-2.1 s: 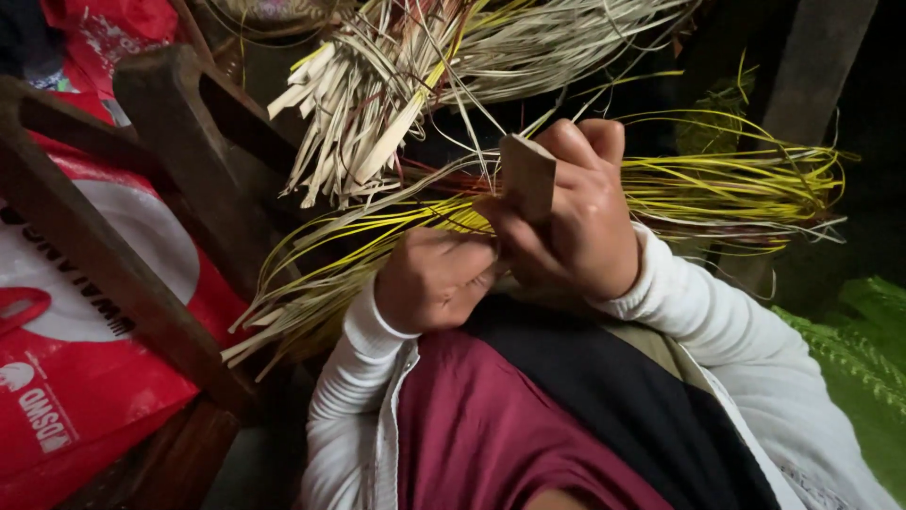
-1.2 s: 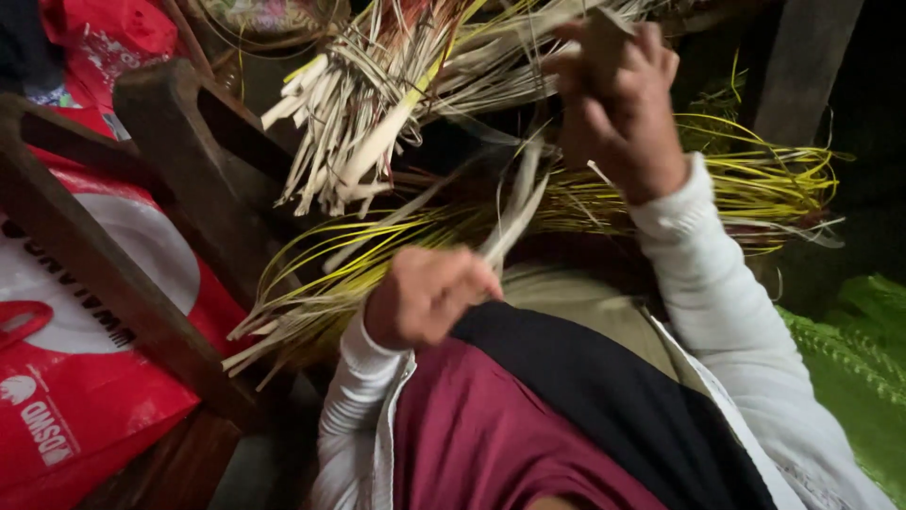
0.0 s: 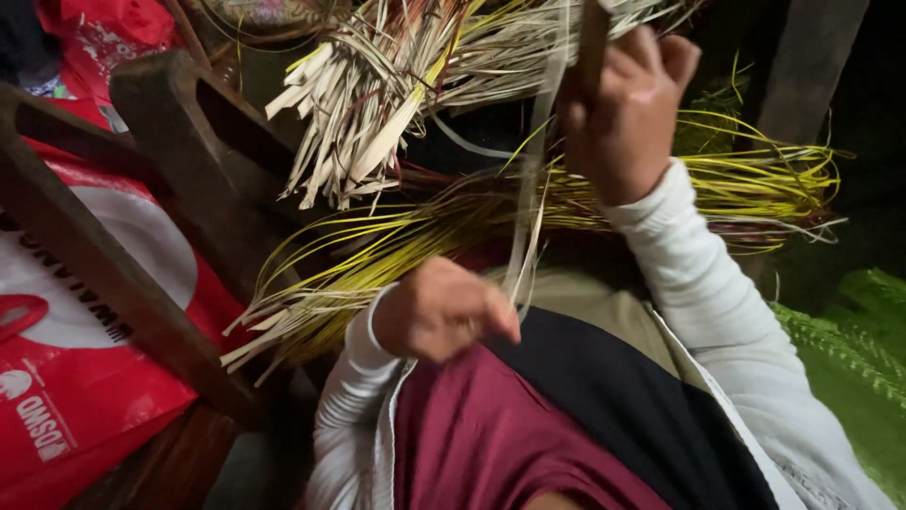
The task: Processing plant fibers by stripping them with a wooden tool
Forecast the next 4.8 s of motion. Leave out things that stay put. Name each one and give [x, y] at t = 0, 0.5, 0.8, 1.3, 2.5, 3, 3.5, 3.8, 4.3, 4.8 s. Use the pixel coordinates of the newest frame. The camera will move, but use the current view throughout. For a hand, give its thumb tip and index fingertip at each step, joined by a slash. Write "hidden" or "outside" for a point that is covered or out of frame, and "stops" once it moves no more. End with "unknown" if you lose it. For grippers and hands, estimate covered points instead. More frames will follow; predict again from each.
flat wooden stripping tool: [592, 54] [513, 272] [520, 166] [626, 80] [580, 246] [610, 145] [469, 254] [460, 234] [570, 60] [552, 338]
small bunch of pale fiber strips: [529, 213] [556, 138] [514, 265] [514, 234] [512, 145] [506, 251] [549, 123] [584, 158] [509, 220] [498, 175]
left hand: [482, 310]/[505, 335] [495, 280]/[500, 279] [509, 299]/[532, 301] [505, 322]/[525, 313] [494, 316]/[501, 262] [446, 290]/[448, 290] [462, 284]/[459, 280] [479, 268]/[469, 282] [481, 288]/[485, 302] [452, 238]/[479, 222]
right hand: [574, 99]/[585, 87] [501, 240]/[531, 248] [485, 184]/[489, 141] [582, 100]/[525, 98] [545, 307]/[473, 279] [566, 197]/[562, 222] [465, 244]/[485, 235] [462, 252]/[482, 233] [535, 54]/[572, 84] [500, 344]/[469, 268]

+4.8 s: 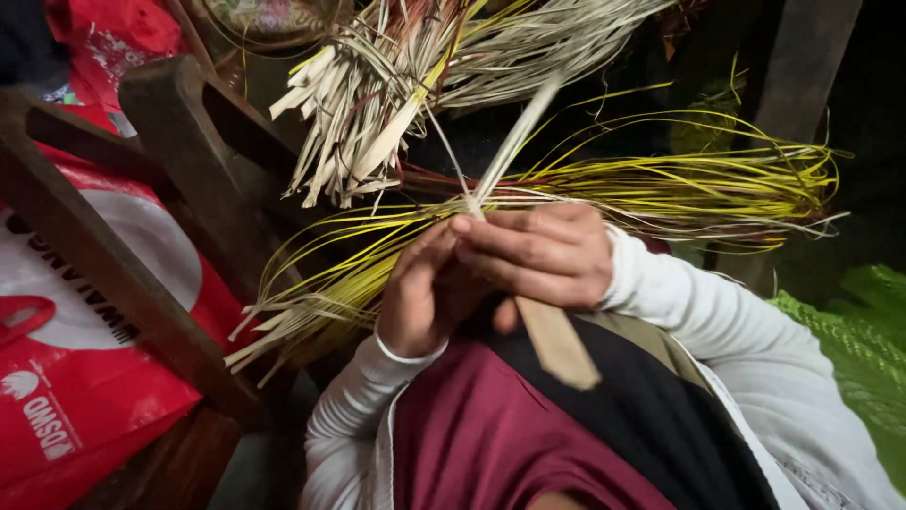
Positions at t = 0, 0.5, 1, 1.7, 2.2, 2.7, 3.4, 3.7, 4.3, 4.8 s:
flat wooden stripping tool: [549, 329] [793, 335] [481, 250] [485, 129] [455, 245] [560, 261] [557, 116] [731, 75] [587, 166] [597, 152]
small bunch of pale fiber strips: [495, 170] [472, 150] [555, 167] [459, 257] [517, 143] [556, 148] [516, 190] [476, 159] [523, 154] [506, 165]
left hand: [451, 233]/[478, 218] [471, 227]/[470, 233] [461, 282]/[460, 264] [424, 338]/[424, 341] [440, 321]/[350, 248] [516, 212]/[509, 189] [508, 237]/[505, 245] [467, 218]/[490, 240] [499, 215]/[509, 231] [504, 213]/[499, 235]
right hand: [497, 334]/[467, 260] [780, 381]/[696, 347] [471, 265]/[486, 244] [474, 133]/[499, 157] [428, 211]/[488, 214] [516, 220]/[525, 197] [506, 104]/[556, 126] [626, 87]/[596, 50] [512, 214]/[519, 186] [526, 191]/[519, 176]

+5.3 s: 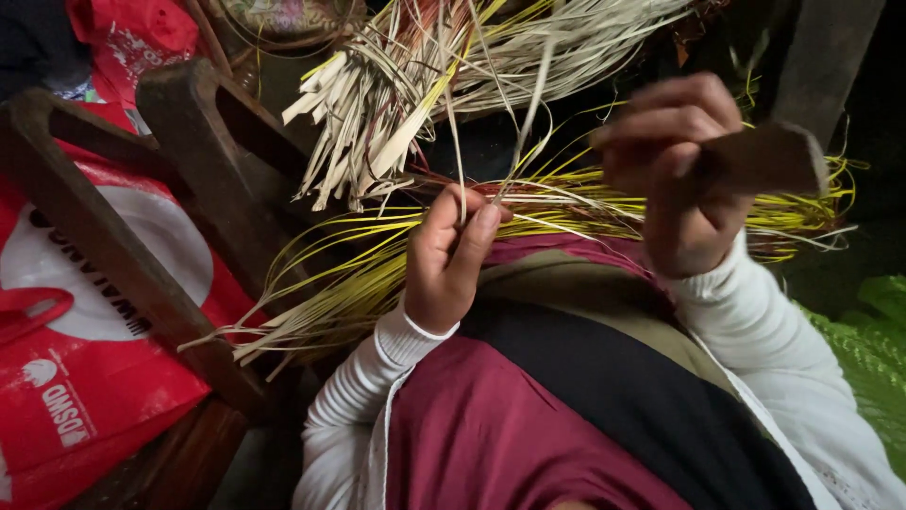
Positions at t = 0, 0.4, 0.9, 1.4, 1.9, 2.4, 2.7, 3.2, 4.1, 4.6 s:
flat wooden stripping tool: [743, 163] [555, 283] [683, 50] [624, 174] [544, 114] [758, 115] [514, 269] [556, 122] [542, 155] [609, 65]
small bunch of pale fiber strips: [503, 170] [508, 148] [516, 192] [501, 169] [518, 226] [500, 170] [517, 144] [519, 250] [486, 140] [523, 176]
left hand: [489, 211]/[492, 221] [489, 218]/[486, 239] [506, 245]/[513, 250] [503, 228]/[505, 228] [529, 310]/[528, 310] [497, 243]/[497, 248] [502, 262]/[492, 262] [512, 293]/[505, 294] [513, 243]/[525, 220] [528, 236]/[525, 244]
right hand: [687, 145]/[600, 143] [508, 279]/[513, 210] [630, 49]/[645, 103] [574, 174]/[551, 165] [520, 131]/[512, 98] [659, 142]/[613, 193] [494, 244]/[507, 223] [529, 150]/[504, 137] [497, 182]/[493, 173] [550, 65]/[561, 79]

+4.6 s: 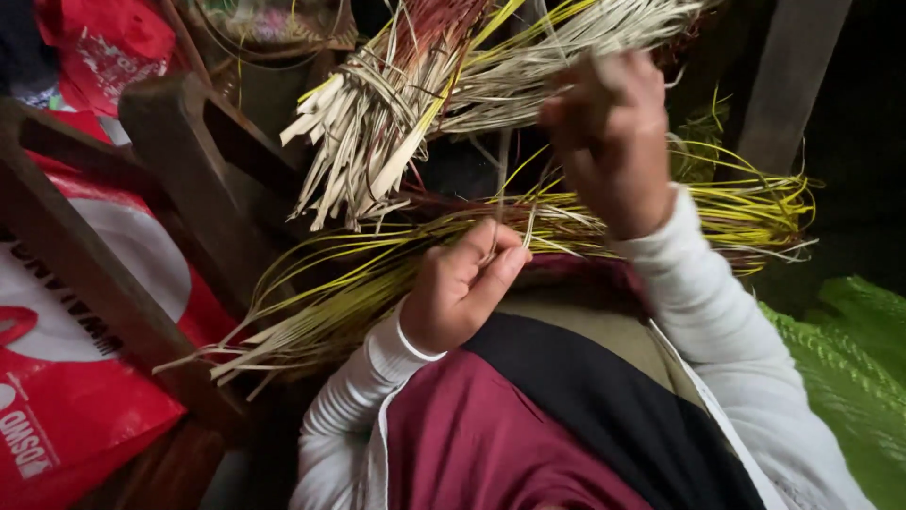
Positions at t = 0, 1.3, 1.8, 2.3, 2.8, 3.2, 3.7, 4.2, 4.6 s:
flat wooden stripping tool: [597, 96] [474, 242] [475, 136] [617, 45] [453, 205] [511, 134] [470, 263] [483, 156] [466, 239]
small bunch of pale fiber strips: [517, 198] [567, 141] [492, 213] [522, 210] [477, 254] [512, 274] [556, 182] [445, 247] [557, 168]
left hand: [522, 256]/[519, 264] [485, 239]/[478, 229] [483, 249]/[492, 257] [471, 284]/[481, 287] [477, 285]/[468, 294] [486, 353]/[510, 357] [464, 288]/[460, 293] [410, 287]/[406, 274] [488, 294]/[472, 272]
right hand: [542, 94]/[552, 108] [468, 237]/[493, 227] [466, 135]/[493, 155] [575, 17]/[624, 56] [426, 204]/[480, 222] [487, 140]/[486, 144] [467, 284]/[474, 251] [462, 156]/[514, 181] [436, 236]/[491, 239]

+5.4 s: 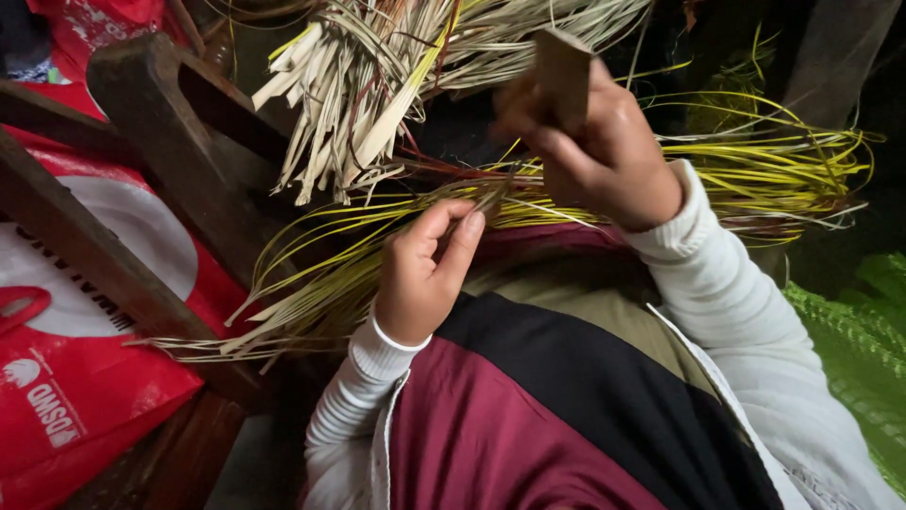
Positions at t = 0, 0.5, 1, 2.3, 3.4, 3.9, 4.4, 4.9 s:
flat wooden stripping tool: [563, 88] [543, 168] [577, 128] [572, 196] [635, 130] [583, 134] [655, 92] [579, 188]
small bunch of pale fiber strips: [498, 191] [496, 184] [510, 173] [512, 193] [464, 158] [503, 180] [539, 164] [503, 188]
left hand: [475, 220]/[478, 216] [477, 222]/[484, 195] [479, 224]/[483, 206] [485, 249]/[498, 217] [467, 197]/[487, 205] [495, 209]/[511, 195] [505, 200]/[511, 201] [452, 173]/[468, 168]
right hand: [517, 123]/[496, 139] [507, 199]/[498, 153] [534, 118]/[562, 123] [523, 225]/[517, 229] [591, 152]/[608, 156] [509, 182]/[518, 190] [556, 161]/[577, 120] [557, 225]/[554, 236]

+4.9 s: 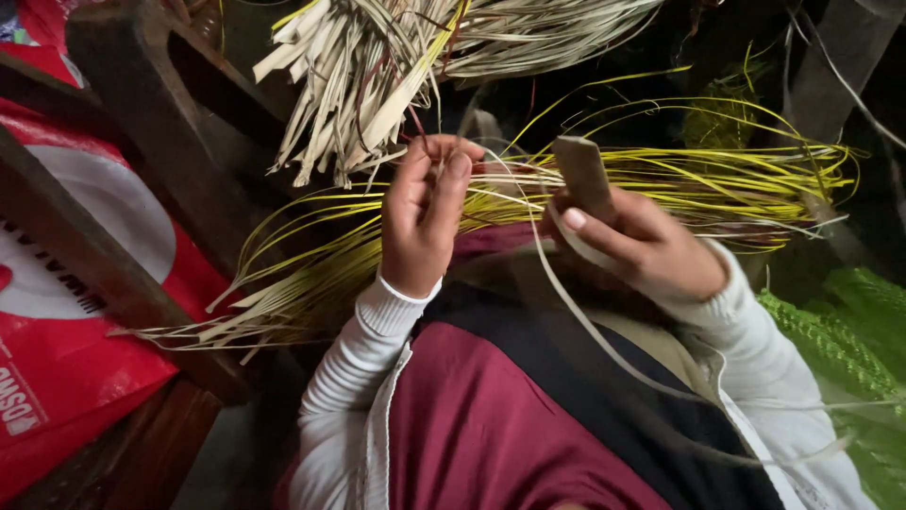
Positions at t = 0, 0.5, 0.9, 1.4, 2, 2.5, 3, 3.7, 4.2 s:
flat wooden stripping tool: [585, 181] [635, 122] [504, 223] [538, 206] [530, 218] [530, 219] [554, 167] [513, 131] [622, 17]
small bunch of pale fiber strips: [510, 177] [529, 138] [548, 124] [556, 136] [553, 138] [542, 141] [565, 116] [526, 245] [554, 226]
left hand: [459, 158]/[475, 155] [501, 213]/[511, 177] [517, 242]/[504, 227] [492, 336]/[498, 320] [405, 182]/[410, 174] [489, 239]/[498, 196] [521, 267]/[486, 190] [534, 303]/[522, 306] [498, 336]/[520, 368]
right hand: [561, 218]/[556, 230] [551, 191]/[524, 194] [491, 259]/[481, 195] [509, 226]/[521, 213] [510, 231]/[517, 216] [498, 231]/[520, 228] [514, 190]/[558, 201] [465, 151]/[495, 131] outside/[641, 41]

